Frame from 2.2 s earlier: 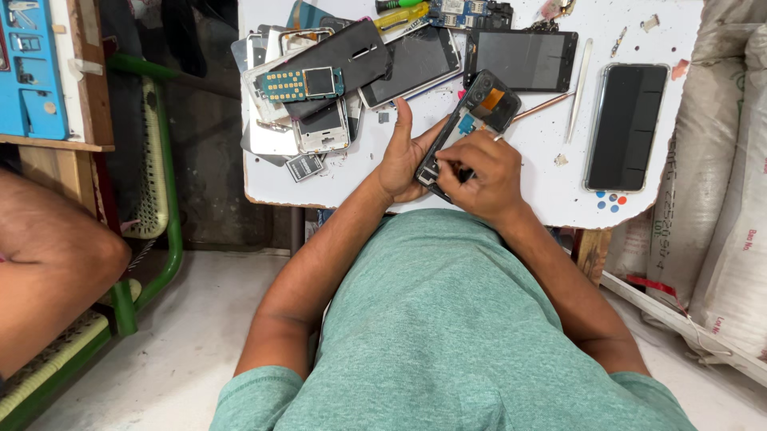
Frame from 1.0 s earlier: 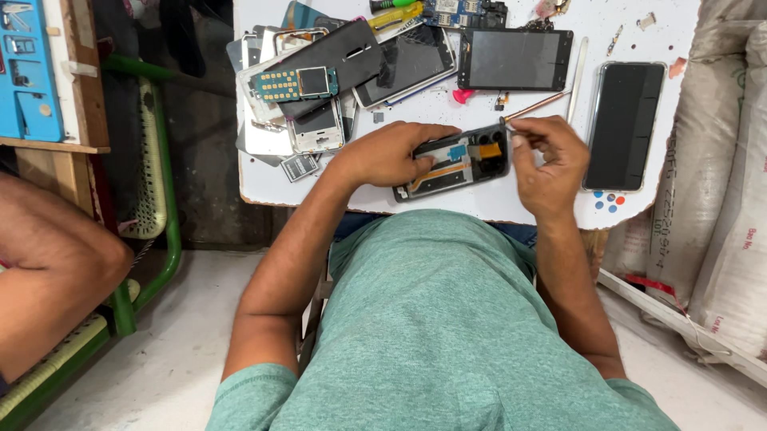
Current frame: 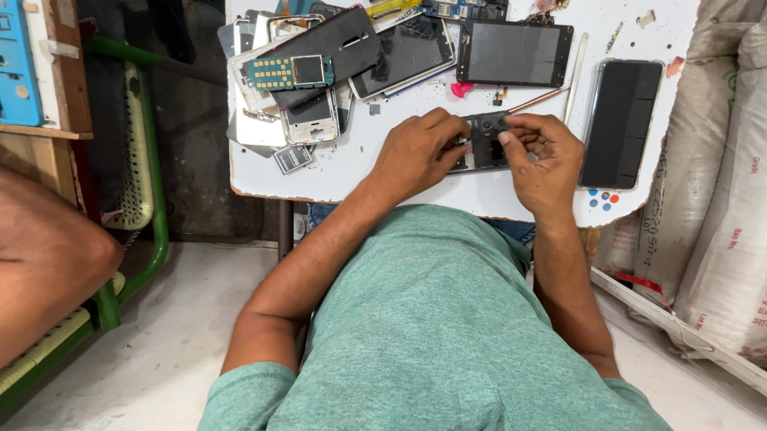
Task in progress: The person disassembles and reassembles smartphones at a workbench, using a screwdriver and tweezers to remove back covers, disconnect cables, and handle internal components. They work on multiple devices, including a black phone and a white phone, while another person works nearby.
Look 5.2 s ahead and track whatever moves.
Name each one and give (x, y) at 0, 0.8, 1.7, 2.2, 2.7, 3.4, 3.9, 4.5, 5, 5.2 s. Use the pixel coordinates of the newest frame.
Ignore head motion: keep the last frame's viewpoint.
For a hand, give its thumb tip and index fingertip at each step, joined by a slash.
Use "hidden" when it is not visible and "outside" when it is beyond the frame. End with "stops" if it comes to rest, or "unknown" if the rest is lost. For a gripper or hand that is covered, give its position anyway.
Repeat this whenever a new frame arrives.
small metal tweezers: (503, 128) (475, 130) (476, 136) (477, 143) (477, 134) (492, 138) (522, 124) (522, 124) (525, 117) (524, 117)
short orange and black flex cable: (465, 141) (468, 138) (468, 137) (466, 138) (466, 136) (459, 131) (433, 104) (481, 104) hidden hidden
left hand: (467, 152)/(463, 136) (462, 149)/(462, 134) (464, 147)/(464, 133) (464, 147)/(463, 133) (463, 147)/(464, 133) (459, 143)/(461, 123) (419, 121)/(425, 88) (474, 119)/(487, 75) (454, 181)/(464, 118) (438, 196)/(436, 117)
right hand: (504, 132)/(509, 118) (480, 133)/(478, 126) (484, 143)/(485, 137) (487, 150)/(489, 144) (481, 137)/(481, 131) (495, 138)/(495, 133) (525, 124)/(527, 121) (526, 125)/(527, 123) (533, 121)/(535, 118) (533, 122)/(534, 119)

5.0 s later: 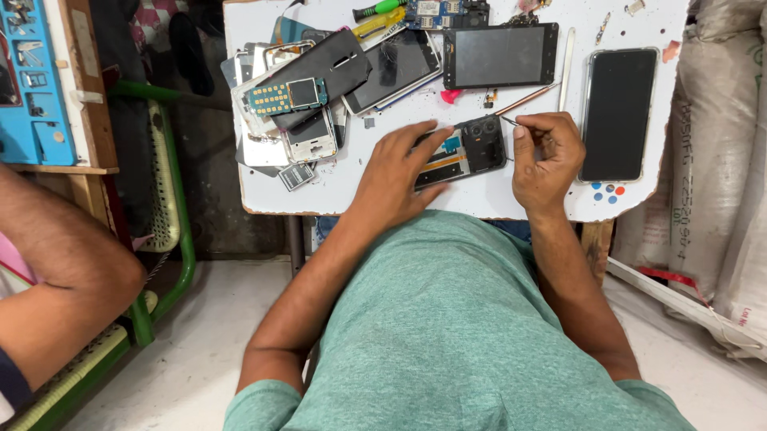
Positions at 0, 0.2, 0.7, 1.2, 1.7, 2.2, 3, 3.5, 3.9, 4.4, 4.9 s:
opened black smartphone chassis: (449, 153) (448, 155) (446, 162) (432, 180) (431, 182) (428, 176) (424, 168) (425, 159) (427, 156) (433, 154) (446, 174)
small metal tweezers: (511, 121) (510, 121) (529, 119) (504, 122) (483, 128) (485, 133) (486, 131) (491, 127) (498, 140) hidden hidden
small blue adhesive tab: (452, 144) (451, 144) (451, 147) (440, 162) (437, 161) (435, 160) (431, 156) (432, 147) (434, 142) (437, 138) (435, 162)
left hand: (446, 189)/(448, 128) (432, 204)/(421, 129) (433, 203)/(400, 131) (444, 219)/(422, 142) (450, 230)/(434, 139) (434, 220)/(414, 140) (404, 209)/(382, 142) (409, 204)/(377, 134) (412, 199)/(374, 135) (422, 208)/(379, 142) (425, 181)/(429, 159)
right hand: (519, 124)/(520, 122) (518, 125)/(519, 123) (536, 121)/(536, 116) (513, 124)/(508, 115) (493, 131)/(488, 118) (491, 135)/(487, 129) (490, 132)/(487, 124) (493, 132)/(491, 120) (508, 140)/(498, 136) (502, 159)/(482, 148) (480, 148)/(473, 150)

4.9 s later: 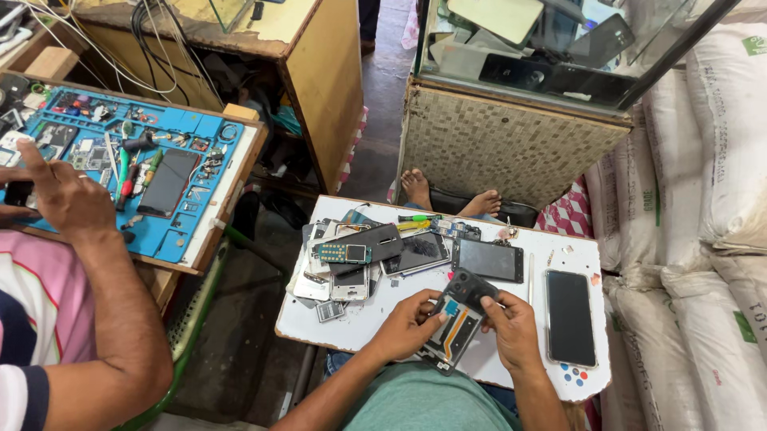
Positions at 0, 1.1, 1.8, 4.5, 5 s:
opened black smartphone chassis: (458, 318) (455, 312) (473, 325) (482, 306) (474, 330)
small blue adhesive tab: (451, 308) (444, 307) (453, 329) hidden hidden
left hand: (443, 318)/(447, 302) (441, 318)/(441, 313) (451, 339)/(453, 324) (457, 334)/(460, 324) (455, 333)/(457, 325)
right hand: (484, 301)/(479, 303) (472, 293)/(472, 289) (492, 294)/(488, 300) (491, 288)/(490, 294) (504, 308)/(501, 308)

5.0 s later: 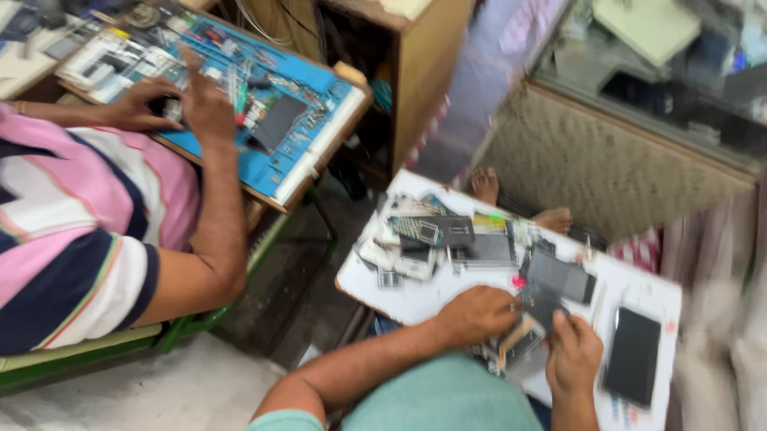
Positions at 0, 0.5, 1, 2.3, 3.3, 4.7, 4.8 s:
opened black smartphone chassis: (523, 328) (525, 310) (520, 311) (517, 309) (508, 307) (514, 301) (514, 301)
small metal tweezers: hidden hidden hidden hidden hidden (548, 298) (522, 297)
left hand: (507, 324)/(511, 317) (505, 308)/(515, 293) (509, 308)/(511, 300) (412, 328)/(418, 321) (493, 312)/(500, 302) (488, 326)/(497, 285) (488, 326)/(497, 286)
right hand: (558, 316)/(555, 315) (560, 299)/(554, 300) (554, 297)/(549, 298) (556, 299)/(553, 301) (542, 292)/(544, 287) (551, 301)/(552, 290) (527, 302)/(529, 291)

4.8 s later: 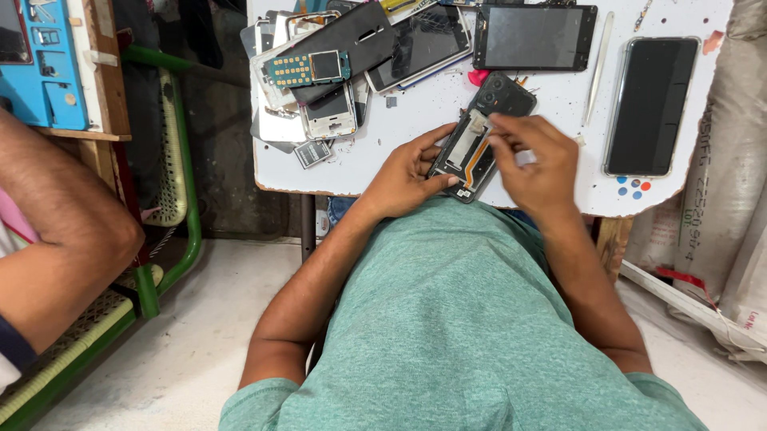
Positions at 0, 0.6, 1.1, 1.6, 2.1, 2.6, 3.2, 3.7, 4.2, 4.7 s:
small metal tweezers: (489, 131) (470, 138) (451, 157) (449, 156) (452, 150) (453, 146) (450, 154) (467, 127) (473, 116) (544, 109)
right hand: (497, 134)/(498, 119) (469, 142)/(471, 132) (456, 155)/(459, 149) (450, 157)/(457, 152) (455, 149)/(460, 146) (454, 149)/(461, 147) (460, 146)/(466, 144) (464, 136)/(472, 136) (473, 119)/(479, 118) (550, 109)/(552, 112)

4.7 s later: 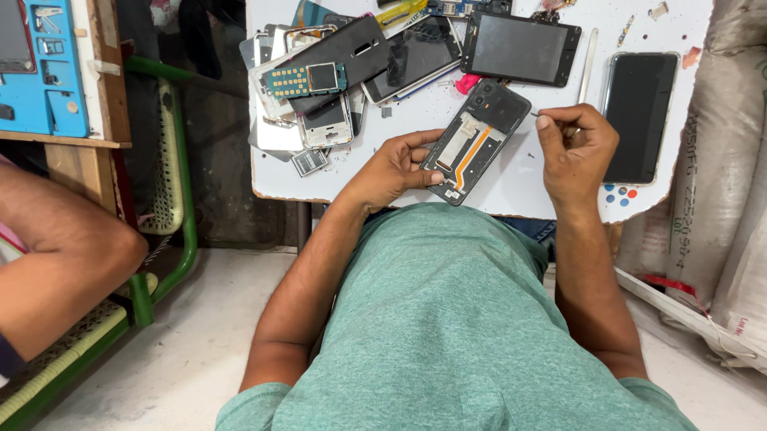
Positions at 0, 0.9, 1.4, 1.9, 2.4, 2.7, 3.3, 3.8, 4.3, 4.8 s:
opened black smartphone chassis: (475, 141) (493, 138) (491, 140) (491, 147) (486, 148) (486, 149) (486, 139) (488, 139) (490, 142) (481, 142)
left hand: (441, 178)/(448, 134) (467, 205)/(465, 138) (464, 203)/(460, 139) (460, 204)/(459, 145) (457, 205)/(455, 144) (458, 205)/(456, 144) (459, 202)/(457, 137) (438, 188)/(479, 167) (436, 192)/(480, 171) (447, 194)/(430, 111)
right hand: (541, 115)/(544, 118) (527, 120)/(526, 116) (527, 123)/(525, 116) (525, 133)/(527, 126) (520, 140)/(522, 131) (519, 139)/(520, 130) (529, 127)/(526, 122) (570, 116)/(559, 115) (565, 115)/(557, 112) (561, 111)/(556, 110)

